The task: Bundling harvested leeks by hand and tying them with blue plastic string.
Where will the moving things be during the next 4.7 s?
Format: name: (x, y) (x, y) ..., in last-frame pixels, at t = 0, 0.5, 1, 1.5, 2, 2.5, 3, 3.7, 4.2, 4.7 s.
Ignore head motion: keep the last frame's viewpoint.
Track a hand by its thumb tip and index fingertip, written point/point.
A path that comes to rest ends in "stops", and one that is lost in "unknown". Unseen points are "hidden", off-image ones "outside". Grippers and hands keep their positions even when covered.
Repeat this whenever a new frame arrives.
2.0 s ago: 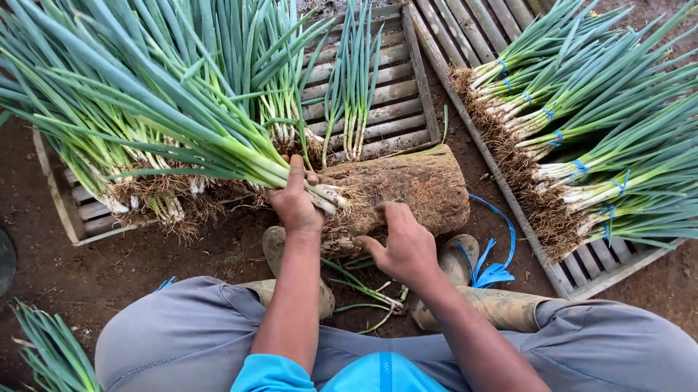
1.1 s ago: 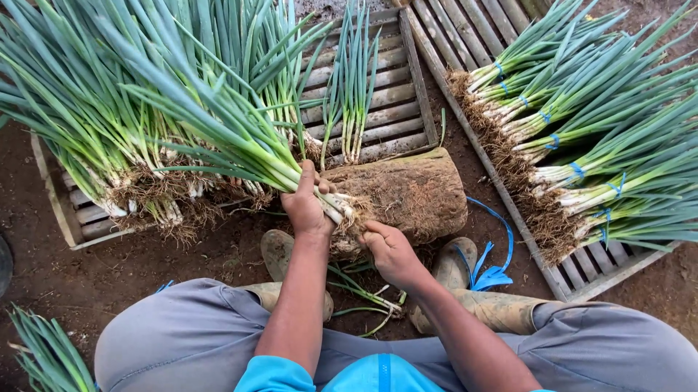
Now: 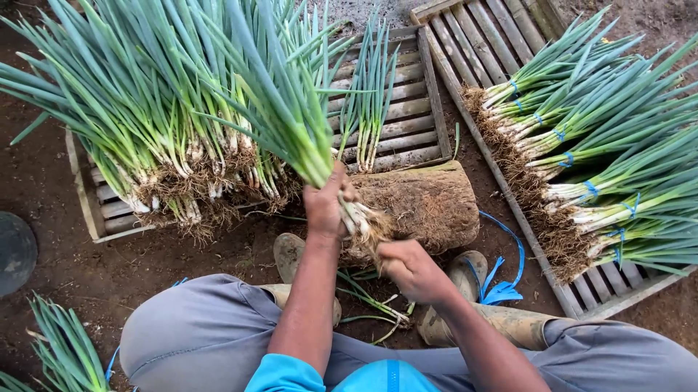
large bunch of leeks: (289, 120) (245, 126) (275, 127) (263, 134) (432, 203) (423, 208) (403, 209) (371, 180) (371, 189) (370, 187)
left hand: (336, 163)/(336, 162) (304, 158)/(302, 151) (338, 173)/(330, 163) (329, 173)/(326, 162) (430, 270)/(430, 262) (427, 271)/(423, 267) (418, 255)/(412, 258) (402, 225)/(400, 218) (357, 216)/(386, 223) (354, 215)/(390, 217)
right hand: (387, 261)/(383, 275) (395, 266)/(393, 252) (380, 242)/(379, 235) (437, 225)/(441, 199) (462, 197)/(437, 194) (410, 202)/(445, 182) (414, 209)/(429, 174) (452, 204)/(479, 188) (391, 240)/(395, 233) (391, 246)/(393, 236)

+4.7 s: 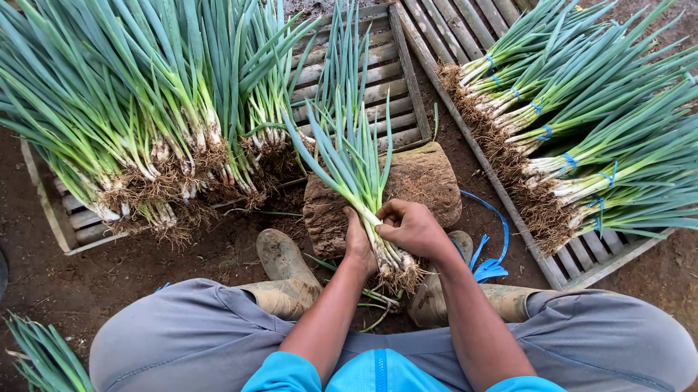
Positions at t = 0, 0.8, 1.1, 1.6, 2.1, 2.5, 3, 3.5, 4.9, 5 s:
large bunch of leeks: (354, 176) (363, 169) (361, 169) (360, 158) (267, 76) (158, 50) (164, 36) (161, 35) (227, 80) (249, 90)
thin leek with curved stem: (325, 99) (325, 99) (325, 99) (325, 99) (325, 99) (325, 99) (325, 99) (324, 101) (417, 173) (422, 173)
left hand: (340, 206)/(377, 205) (359, 205)/(376, 213) (380, 211)/(378, 214) (382, 206)/(369, 205) (299, 135)/(282, 125) (206, 109)/(190, 105) (213, 102)/(205, 90) (207, 95)/(200, 90) (263, 146)/(255, 132) (287, 159)/(280, 148)
right hand: (378, 233)/(380, 223) (378, 237)/(384, 229) (377, 240)/(380, 233) (470, 184)/(492, 180) (442, 184)/(449, 185) (379, 164)/(384, 163) (303, 166)/(310, 163) (315, 129)/(328, 128) (384, 190)/(388, 192) (397, 194)/(399, 198)

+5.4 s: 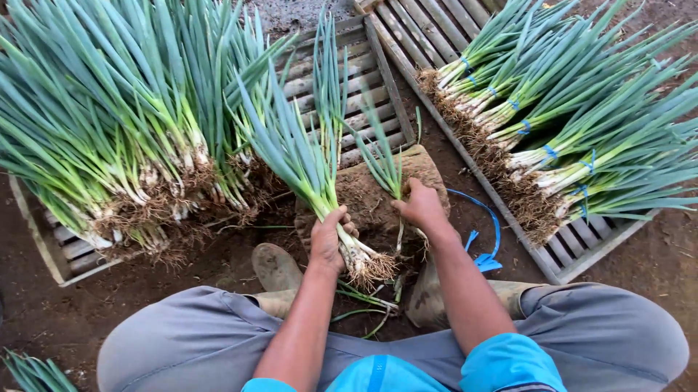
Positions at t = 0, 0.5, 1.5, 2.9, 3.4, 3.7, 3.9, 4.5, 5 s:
large bunch of leeks: (305, 169) (320, 178) (325, 172) (326, 178) (313, 180) (312, 187) (306, 186) (272, 166) (264, 171)
left hand: (344, 209)/(336, 213) (352, 218)/(345, 218) (348, 218)/(351, 215) (361, 221)/(356, 214) (356, 214)/(353, 215) (344, 206)/(352, 212) (338, 204)/(347, 209) (331, 193)/(326, 191) (321, 192)/(316, 188)
right hand: (393, 205)/(405, 196) (403, 224)/(414, 216) (365, 230)/(363, 216) (369, 242)/(370, 240) (355, 254)/(373, 217) (358, 255)/(369, 218) (358, 258)/(366, 219) (383, 210)/(377, 189) (344, 254)/(361, 211)

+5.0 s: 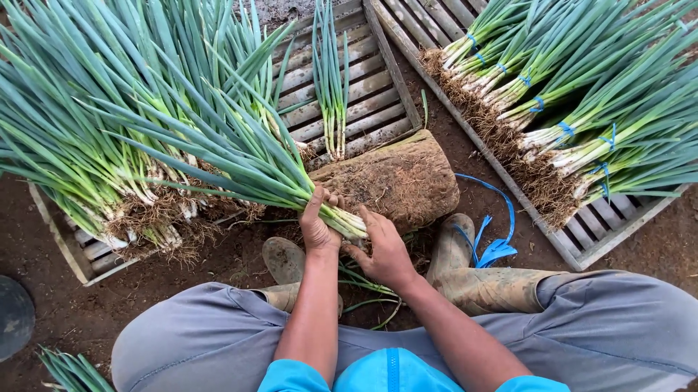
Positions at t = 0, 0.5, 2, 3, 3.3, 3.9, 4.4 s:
large bunch of leeks: (262, 169) (239, 136) (78, 89) (104, 83) (118, 83) (121, 73) (126, 67)
short slender leek: (340, 109) (340, 109) (340, 109) (355, 71) (355, 86) (347, 91) (357, 101)
small cluster of thin leeks: (328, 100) (328, 100) (328, 100) (328, 100) (328, 100) (328, 100) (323, 85)
left hand: (320, 187)/(315, 183) (305, 177)/(290, 172) (131, 117)/(107, 98) (152, 117)/(134, 97) (171, 120)/(152, 97) (178, 118)/(163, 94) (183, 113)/(169, 92)
right hand: (345, 248)/(360, 204) (425, 180)/(450, 161) (330, 112)/(336, 106) (324, 128)/(326, 121) (342, 141)/(340, 133) (328, 138)/(336, 131) (314, 116)/(314, 116)

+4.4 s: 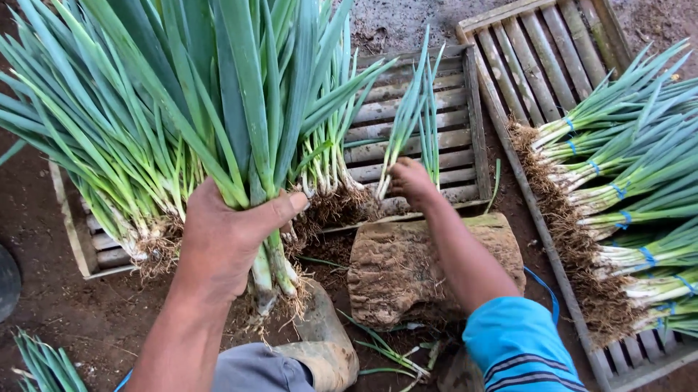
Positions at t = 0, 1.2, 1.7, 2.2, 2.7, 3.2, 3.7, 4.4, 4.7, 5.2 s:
large bunch of leeks: (242, 131) (279, 179) (144, 245) (267, 232) (297, 208) (301, 223) (337, 214) (333, 205) (318, 193) (331, 194)
small cluster of thin leeks: (401, 131) (393, 198) (408, 229) (407, 220) (422, 219) (479, 211) hidden hidden hidden hidden
single long leek: hidden hidden hidden hidden hidden hidden hidden hidden (387, 302) (425, 357)
left hand: (296, 207)/(280, 167) (327, 240)/(318, 207) (233, 279)/(207, 238) (346, 295)/(323, 273) (363, 278)/(347, 250) (372, 291)/(361, 251) (407, 299)/(394, 270) (397, 276)/(368, 244) (386, 269)/(350, 227) (407, 277)/(372, 239)
right hand: (389, 170)/(386, 167) (416, 256)/(411, 252) (436, 262)/(437, 261) (413, 287)/(421, 273) (431, 321)/(433, 268) (444, 308)/(462, 261) (410, 351)/(401, 316) (393, 350)/(397, 329) (409, 340)/(408, 329) outside/(432, 366)

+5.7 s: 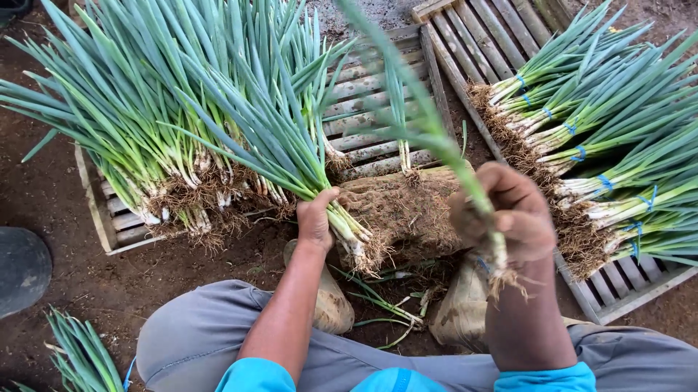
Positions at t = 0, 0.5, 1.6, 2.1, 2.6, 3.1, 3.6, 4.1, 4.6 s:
large bunch of leeks: (286, 152) (295, 146) (330, 133) (381, 115) (347, 124) (329, 143) (355, 114) (366, 129) (350, 140)
single long leek: (442, 147) (392, 77) hidden hidden (405, 111) (405, 111) hidden hidden hidden
blue plastic string: (532, 243) (532, 243) (532, 243) (532, 243) (532, 243) (532, 243) (532, 243) (509, 229) (516, 206)
left hand: (336, 192)/(330, 187) (339, 196)/(334, 181) (385, 182)/(371, 164) (433, 175)/(419, 157) (425, 159)/(407, 137) (403, 173)/(386, 161) (409, 172)/(395, 149) (402, 192)/(391, 176) (394, 193)/(382, 181)
right hand: (493, 222)/(476, 206) (399, 139)/(414, 116) (376, 247)/(388, 199) (413, 242)/(423, 209) (523, 230)/(490, 172) (512, 235)/(480, 167) (522, 212)/(535, 182) (497, 241)/(501, 229) (513, 191)/(522, 180)

